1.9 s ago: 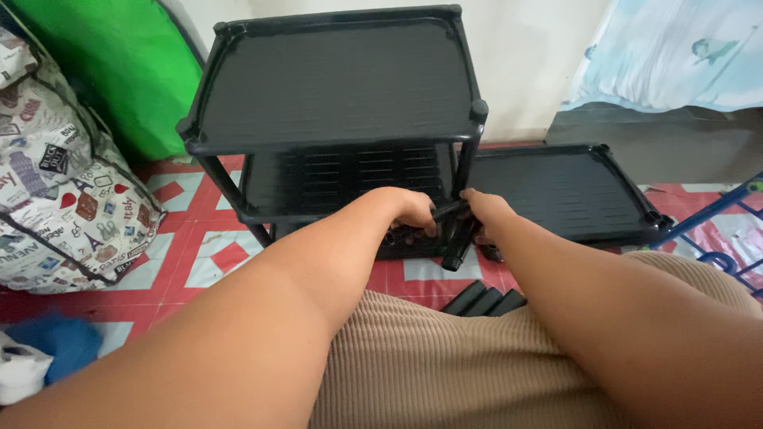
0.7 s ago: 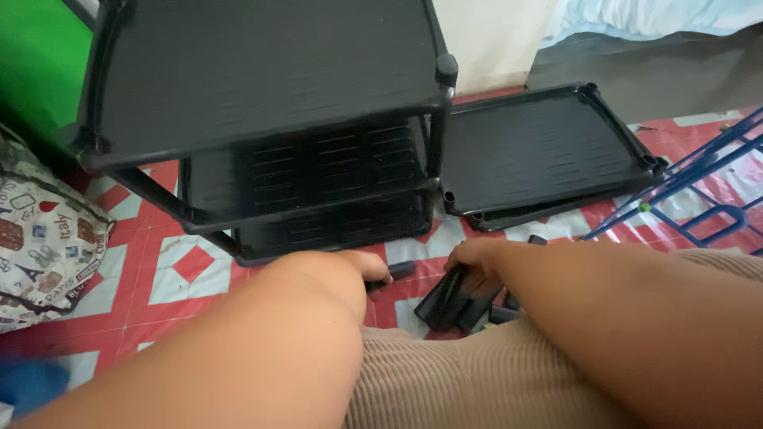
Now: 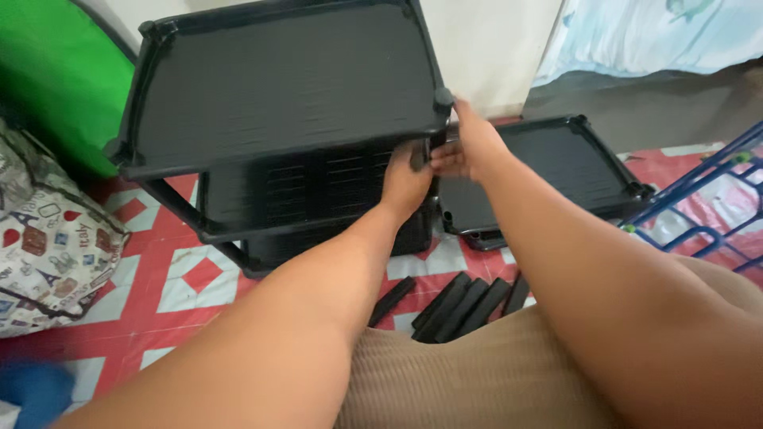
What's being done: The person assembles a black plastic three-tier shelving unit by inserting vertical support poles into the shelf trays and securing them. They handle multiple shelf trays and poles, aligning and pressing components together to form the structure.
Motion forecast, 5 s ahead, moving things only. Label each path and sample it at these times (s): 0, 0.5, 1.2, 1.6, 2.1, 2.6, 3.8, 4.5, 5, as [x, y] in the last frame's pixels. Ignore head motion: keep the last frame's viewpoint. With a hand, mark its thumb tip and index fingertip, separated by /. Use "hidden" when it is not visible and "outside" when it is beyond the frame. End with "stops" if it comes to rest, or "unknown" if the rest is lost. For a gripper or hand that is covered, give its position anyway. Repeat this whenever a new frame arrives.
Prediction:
black plastic shelving unit: [308, 191] [308, 191] [296, 194] [296, 195] [295, 199] stops
black plastic shelf tray: [286, 86] [271, 86] [268, 84] [267, 84] [264, 86] [265, 86] [265, 83] [259, 87] [259, 86]
left hand: [428, 160]/[424, 152] [428, 147]/[431, 146] [430, 144]/[430, 144] [426, 146]/[427, 146] [426, 148]/[424, 148] [429, 146]/[426, 142] [429, 145]/[428, 137] [436, 144]/[432, 140] [437, 142]/[435, 136]
right hand: [458, 100]/[444, 128] [428, 92]/[424, 115] [429, 90]/[432, 115] [429, 88]/[433, 113] [443, 94]/[425, 120] [433, 87]/[422, 114] [429, 89]/[428, 113] [428, 95]/[425, 121] [424, 99]/[427, 119]

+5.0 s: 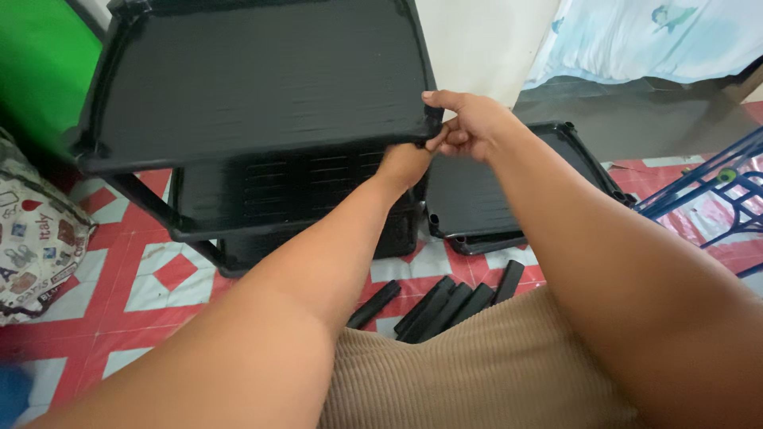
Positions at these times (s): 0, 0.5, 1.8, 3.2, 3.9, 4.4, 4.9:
left hand: [439, 139]/[436, 133] [441, 142]/[438, 131] [442, 132]/[444, 133] [435, 146]/[433, 140] [437, 137]/[431, 130] [416, 121]/[427, 128] [408, 108]/[411, 116]
right hand: [429, 95]/[431, 115] [441, 84]/[428, 111] [429, 89]/[435, 117] [431, 89]/[436, 117] [440, 65]/[426, 94] [461, 114]/[448, 113] [450, 137]/[433, 120]

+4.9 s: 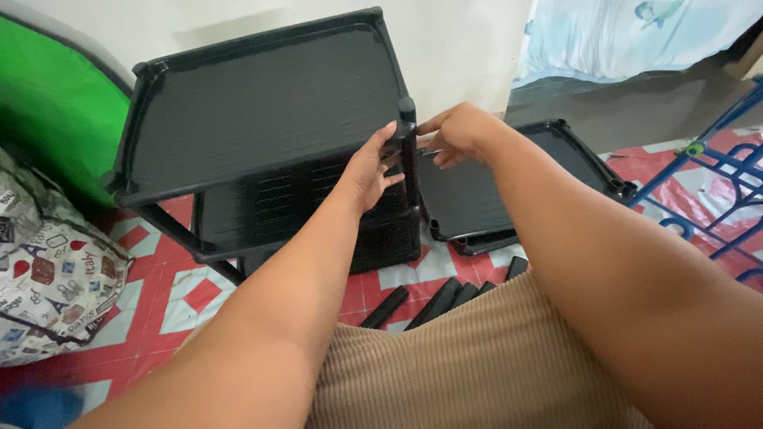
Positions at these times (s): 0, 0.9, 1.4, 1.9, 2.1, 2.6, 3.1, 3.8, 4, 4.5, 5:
black plastic shelving unit: [300, 210] [300, 210] [302, 214] [302, 216] [300, 214] [302, 213] [299, 212] [287, 206] [295, 209] [296, 209] [317, 198]
black plastic shelf tray: [266, 110] [266, 110] [269, 114] [271, 111] [269, 108] [274, 108] [266, 112] [249, 109] [258, 107] [267, 101] [287, 98]
left hand: [391, 125]/[399, 132] [385, 129]/[393, 137] [370, 130]/[384, 136] [371, 129]/[388, 136] [372, 130]/[389, 139] [376, 132]/[396, 141] [352, 133]/[363, 137] [328, 120]/[338, 125] [339, 122]/[347, 126] [330, 130]/[353, 138] [137, 176]/[159, 175]
right hand: [436, 147]/[419, 133] [428, 140]/[415, 132] [416, 104]/[411, 125] [414, 95]/[408, 120] [400, 98]/[405, 120] [408, 97]/[409, 121] [408, 111]/[398, 125] [413, 142]/[394, 138] [415, 144]/[394, 139] [415, 120]/[407, 120] [407, 93]/[413, 104]

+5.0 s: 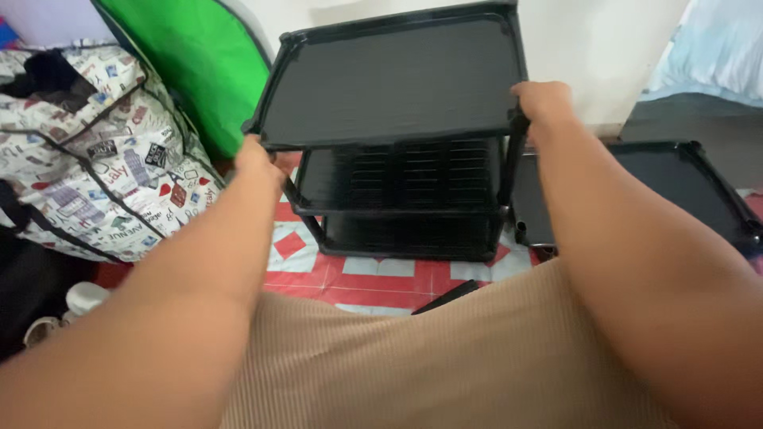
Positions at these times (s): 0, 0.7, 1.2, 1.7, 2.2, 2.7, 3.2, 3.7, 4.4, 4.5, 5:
black plastic shelving unit: [399, 179] [400, 184] [394, 194] [379, 207] [394, 197] [397, 199] [396, 197] [394, 196] [396, 197] [396, 195] [403, 197]
black plastic shelf tray: [393, 79] [396, 81] [387, 93] [382, 92] [392, 86] [396, 89] [393, 90] [392, 85] [394, 91] [394, 89] [398, 95]
left hand: [253, 133]/[270, 136] [264, 123]/[273, 139] [261, 140]/[262, 148] [238, 147]/[258, 156] [246, 144]/[274, 143] [249, 144]/[277, 146] [251, 146]/[273, 146] [247, 142]/[274, 145] [251, 145]/[277, 146] [254, 150]/[278, 151] [274, 191]/[278, 172]
right hand: [514, 86]/[517, 97] [550, 78]/[548, 92] [538, 84]/[551, 100] [364, 142]/[357, 150] [285, 164]/[284, 164] [289, 167]/[287, 169] [289, 163]/[286, 168] [291, 162]/[289, 165] [291, 158]/[287, 166] [286, 168]/[282, 177] [341, 166]/[338, 169]

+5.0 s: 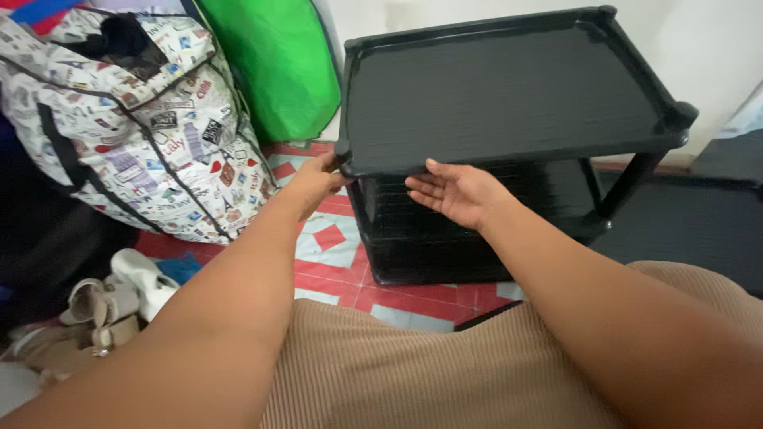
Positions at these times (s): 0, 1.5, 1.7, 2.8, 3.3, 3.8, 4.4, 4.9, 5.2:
black plastic shelving unit: [483, 203] [517, 187] [511, 183] [441, 208] [448, 209] [458, 209] [458, 205] [454, 209] [438, 209]
black plastic shelf tray: [501, 95] [648, 51] [652, 42] [455, 99] [462, 98] [460, 94] [464, 76] [457, 89] [440, 98]
left hand: [351, 176]/[355, 157] [531, 60]/[512, 50] [508, 67]/[494, 58] [307, 103]/[301, 104] [324, 118]/[308, 113] [454, 136]/[459, 176] [365, 101]/[387, 97] [356, 89]/[363, 97] [344, 87]/[336, 76]
right hand: [430, 161]/[424, 164] [566, 25]/[537, 45] [553, 31]/[521, 49] [647, 114]/[637, 138] [625, 109]/[614, 118] [615, 109]/[602, 111] [564, 121]/[547, 122] [490, 167]/[469, 179] [583, 126]/[568, 138]

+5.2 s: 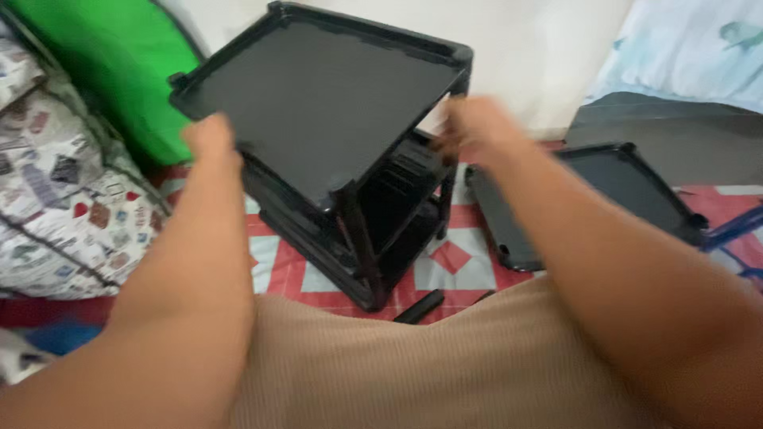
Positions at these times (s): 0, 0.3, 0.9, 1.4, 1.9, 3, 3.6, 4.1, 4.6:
black plastic shelving unit: [352, 209] [362, 195] [340, 210] [347, 208] [346, 209] [324, 211] [314, 212] [307, 226] [292, 227]
black plastic shelf tray: [324, 101] [310, 84] [275, 106] [275, 108] [271, 107] [292, 108] [281, 111] [276, 114] [245, 102]
left hand: [222, 106]/[213, 96] [396, 107]/[384, 88] [366, 130]/[362, 107] [383, 122]/[383, 98] [370, 112]/[371, 83] [302, 104]/[285, 92] [190, 192]/[197, 191] [188, 201]/[208, 200] [84, 180]/[99, 184]
right hand: [442, 109]/[436, 121] [462, 71]/[458, 74] [402, 114]/[394, 103] [395, 125]/[391, 113] [385, 126]/[387, 112] [393, 143]/[382, 120] [376, 139]/[371, 114] [368, 164]/[366, 146] [295, 195]/[317, 148]

